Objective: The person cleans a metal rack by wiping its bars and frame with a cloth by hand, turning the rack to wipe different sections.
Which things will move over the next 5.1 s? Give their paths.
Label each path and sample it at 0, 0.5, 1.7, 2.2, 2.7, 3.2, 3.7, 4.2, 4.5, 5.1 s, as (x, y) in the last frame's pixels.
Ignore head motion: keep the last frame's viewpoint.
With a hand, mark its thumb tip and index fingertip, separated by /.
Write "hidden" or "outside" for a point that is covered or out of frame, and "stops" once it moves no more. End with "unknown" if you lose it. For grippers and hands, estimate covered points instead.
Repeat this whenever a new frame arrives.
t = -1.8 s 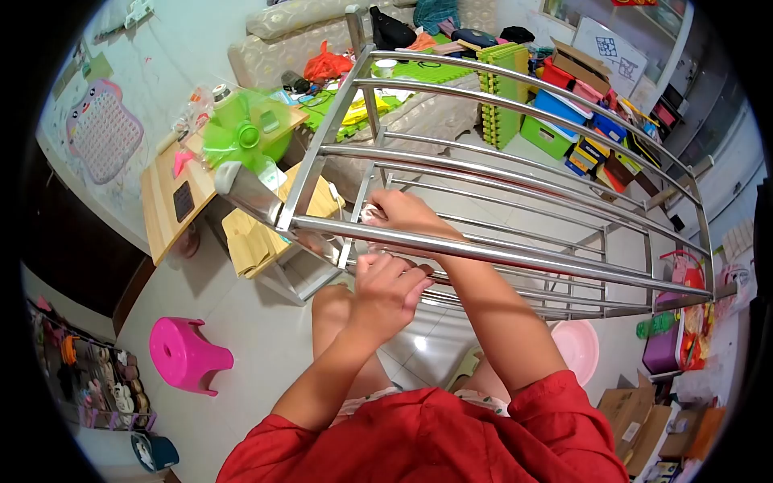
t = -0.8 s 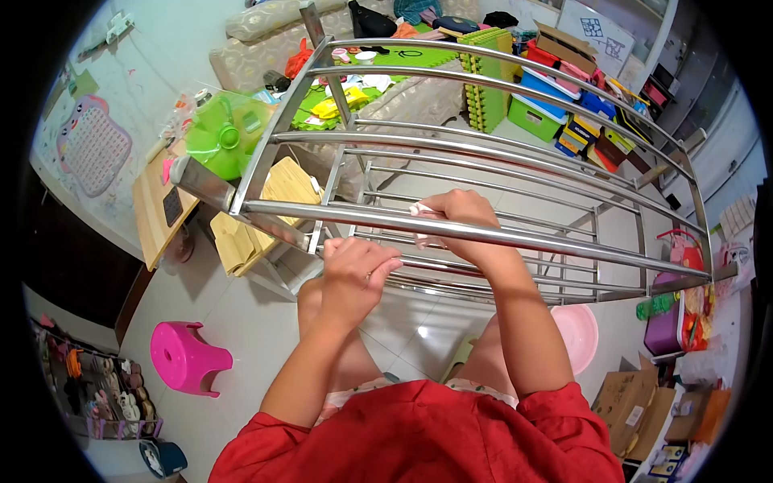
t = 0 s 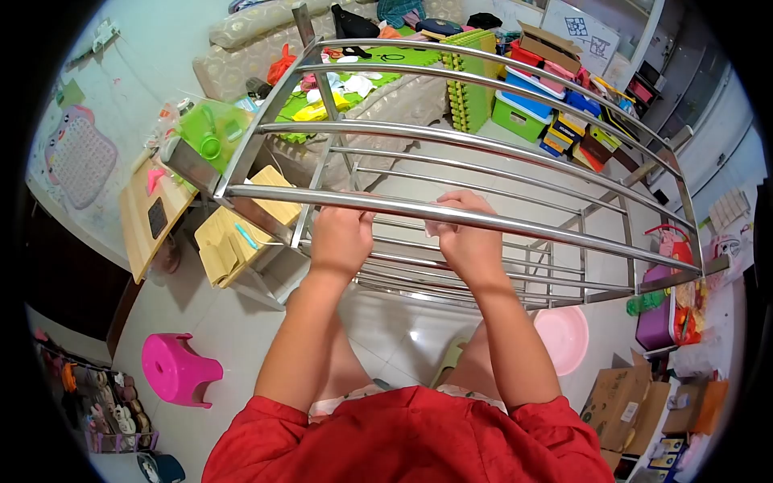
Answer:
stainless steel rack: (461, 193) (450, 187) (449, 193) (450, 195) (456, 197) (474, 195) (488, 194) stops
small white cloth: (436, 225) (398, 216) (413, 220) (406, 221) (420, 219) (450, 236) (401, 216) (402, 212) (414, 211) (420, 216)
left hand: (367, 214)/(375, 204) (366, 209)/(376, 200) (359, 220)/(366, 208) (361, 218)/(367, 209) (410, 235)/(423, 197) (431, 225)/(453, 201) (383, 221)/(400, 202) (391, 218)/(407, 203) (398, 220)/(424, 208) (425, 224)/(427, 211)
right hand: (441, 216)/(435, 219) (400, 212)/(402, 212) (417, 226)/(414, 222) (410, 225)/(409, 216) (425, 225)/(422, 206) (478, 244)/(482, 225) (479, 243)/(481, 220) (490, 245)/(484, 222) (490, 244)/(487, 223) (488, 247)/(490, 231)

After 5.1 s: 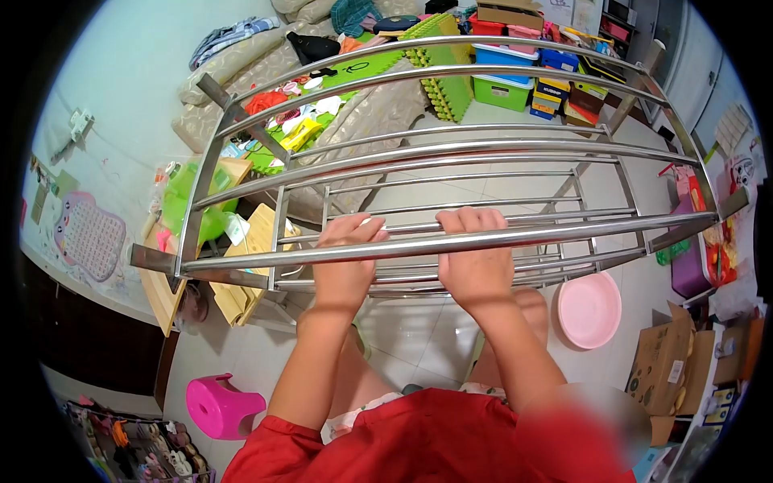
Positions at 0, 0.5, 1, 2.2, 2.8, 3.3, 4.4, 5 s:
small white cloth: (372, 226) (357, 228) (390, 225) (416, 228) (383, 229) (370, 227) (428, 230) (401, 229)
left hand: (378, 232)/(378, 220) (355, 240)/(365, 224) (379, 241)/(399, 218) (409, 225)/(419, 207) (378, 233)/(387, 214) (362, 241)/(376, 218) (415, 232)/(422, 218) (392, 233)/(392, 227)

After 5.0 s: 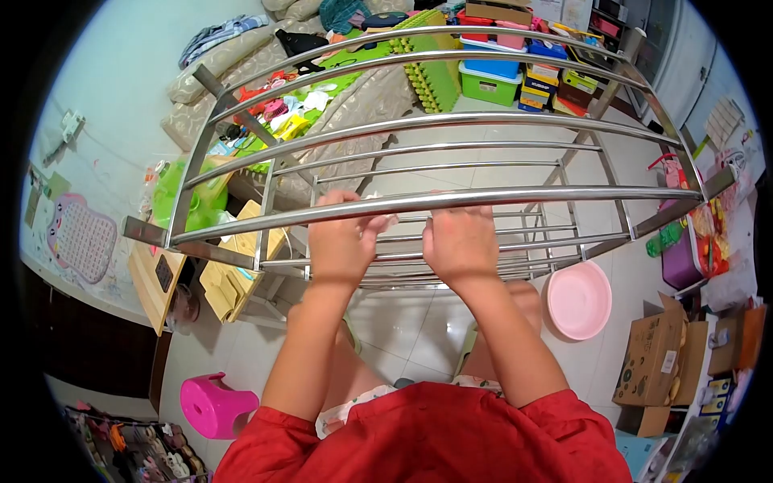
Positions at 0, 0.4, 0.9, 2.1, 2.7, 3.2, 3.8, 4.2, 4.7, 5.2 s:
stainless steel rack: (430, 171) (429, 168) (427, 170) (429, 167) (420, 164) (410, 161) stops
small white cloth: (383, 217) (388, 214) (393, 216) (391, 214) (426, 209) (429, 207) (424, 206) (410, 207) (431, 209) (438, 214)
left hand: (374, 221)/(373, 215) (381, 215)/(379, 206) (382, 211)/(375, 202) (378, 208)/(377, 200) (426, 203)/(406, 191) (423, 201)/(405, 191) (423, 202)/(421, 190) (409, 198)/(391, 195) (430, 203)/(409, 195) (429, 209)/(430, 195)
right hand: (434, 226)/(436, 209) (428, 226)/(429, 213) (429, 223)/(430, 207) (453, 208)/(453, 198) (462, 210)/(459, 197) (457, 213)/(455, 195) (454, 214)/(453, 188) (449, 220)/(452, 195) (447, 219)/(452, 195) (454, 223)/(455, 198)

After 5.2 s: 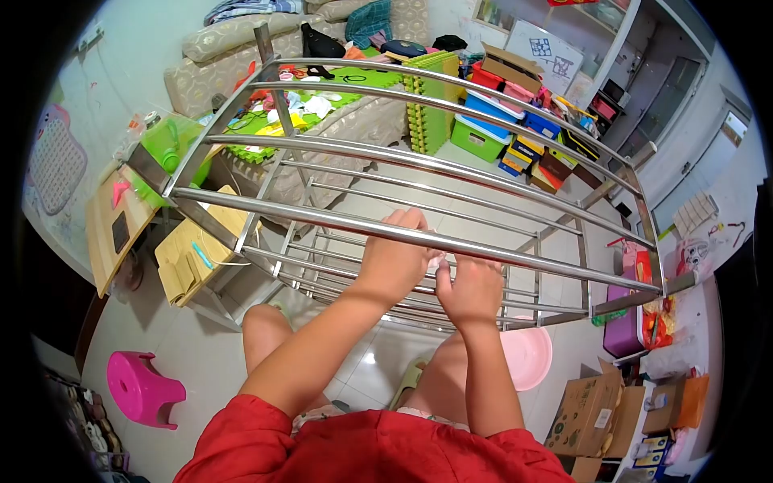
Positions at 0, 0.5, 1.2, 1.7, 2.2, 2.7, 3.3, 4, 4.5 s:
stainless steel rack: (418, 203) (421, 207) (422, 205) (425, 207) (430, 211) (436, 209) (435, 209) (435, 209) (427, 210)
small white cloth: (436, 258) (403, 250) (430, 256) (436, 254) (406, 249) (457, 234) (453, 258) (468, 265) (476, 263)
left hand: (428, 252)/(433, 240) (396, 243)/(402, 229) (427, 253)/(424, 241) (424, 259)/(427, 250) (398, 247)/(401, 245) (447, 240)/(455, 204) (425, 237)/(430, 223) (430, 244)/(425, 238) (426, 246)/(426, 240)
right hand: (446, 270)/(452, 247) (444, 263)/(453, 249) (441, 264)/(451, 251) (451, 267)/(454, 243) (465, 267)/(465, 240) (460, 253)/(477, 225) (452, 259)/(463, 235) (485, 256)/(484, 239) (484, 259)/(481, 244)

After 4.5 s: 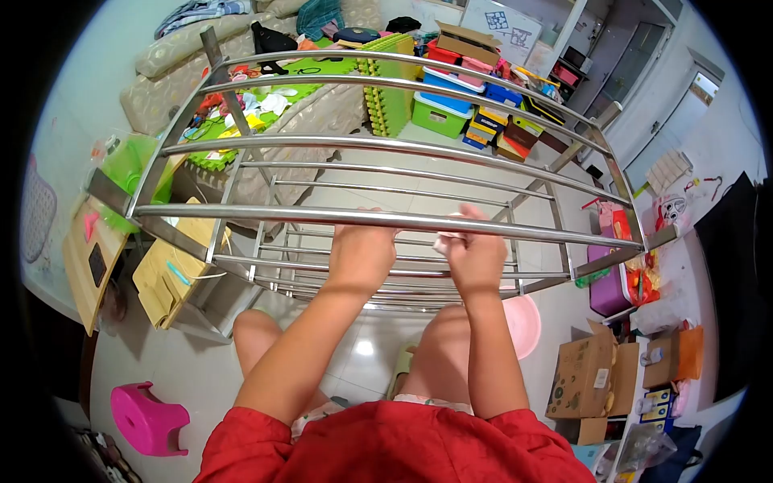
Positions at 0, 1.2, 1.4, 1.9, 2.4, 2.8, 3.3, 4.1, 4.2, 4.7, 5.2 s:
stainless steel rack: (391, 191) (433, 196) (434, 195) (432, 198) (434, 199) (436, 198) (436, 199) (435, 201) (437, 200) (435, 207) (416, 266)
small white cloth: (448, 239) (430, 222) (462, 228) (444, 226) (425, 220) (452, 223) (423, 221) (424, 222) (423, 221) (451, 235) (431, 310)
left hand: (395, 228)/(394, 222) (400, 233)/(394, 228) (400, 233)/(396, 228) (398, 237)/(394, 227) (392, 238)/(396, 227) (391, 236)/(397, 229) (388, 238)/(396, 228) (389, 238)/(398, 228) (390, 237)/(399, 226) (392, 239)/(395, 233) (389, 315)/(375, 306)
right hand: (456, 233)/(450, 219) (433, 243)/(431, 219) (464, 235)/(465, 216) (442, 239)/(446, 217) (424, 242)/(424, 225) (452, 242)/(451, 228) (425, 245)/(420, 228) (429, 245)/(424, 228) (428, 248)/(421, 231) (452, 247)/(453, 233) (439, 307)/(439, 299)

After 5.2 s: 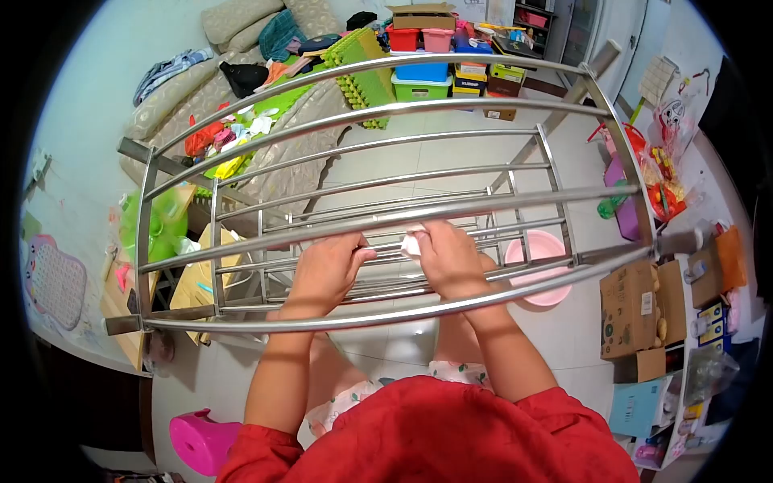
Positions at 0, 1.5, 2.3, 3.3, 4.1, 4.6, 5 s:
stainless steel rack: (384, 203) (386, 254) (390, 257) (394, 257) (399, 256) stops
small white cloth: (412, 242) (399, 287) (388, 286) (426, 281) (438, 276) (455, 274) (436, 279)
left hand: (370, 253)/(358, 249) (375, 298)/(368, 279) (373, 295)/(371, 284) (384, 294)/(376, 287) (404, 290)/(398, 283) stops
right hand: (416, 235)/(418, 230) (409, 295)/(398, 275) (397, 298)/(399, 280) (428, 288)/(429, 268) (438, 285)/(438, 268) (455, 281)/(455, 265) (436, 291)/(436, 269)

